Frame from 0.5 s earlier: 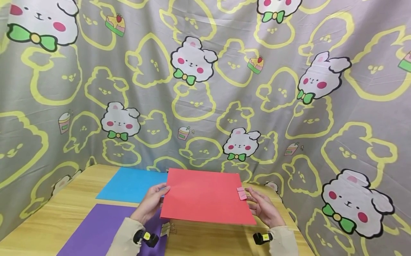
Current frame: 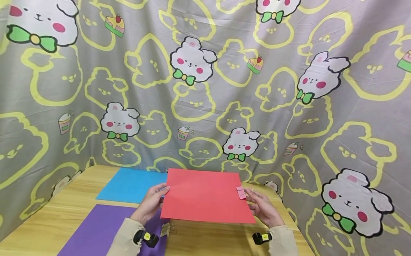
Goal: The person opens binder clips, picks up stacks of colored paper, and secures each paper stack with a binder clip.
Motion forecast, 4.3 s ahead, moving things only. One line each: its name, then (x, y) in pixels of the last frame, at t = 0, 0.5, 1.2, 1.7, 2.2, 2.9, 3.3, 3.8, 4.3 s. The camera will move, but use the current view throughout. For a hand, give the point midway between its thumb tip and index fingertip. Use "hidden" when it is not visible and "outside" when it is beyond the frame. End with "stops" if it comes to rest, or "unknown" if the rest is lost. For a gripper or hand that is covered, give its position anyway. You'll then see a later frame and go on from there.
red paper stack with pink binder clip: (206, 196) (205, 194) (205, 199) (208, 203) (213, 206) (214, 223) (216, 226) (212, 232) hidden
left hand: (170, 186) (169, 186) (171, 187) (175, 194) (178, 203) (176, 220) (178, 221) (171, 223) unknown
right hand: (247, 191) (243, 193) (241, 196) (244, 196) (249, 200) (247, 214) (247, 218) (244, 224) unknown

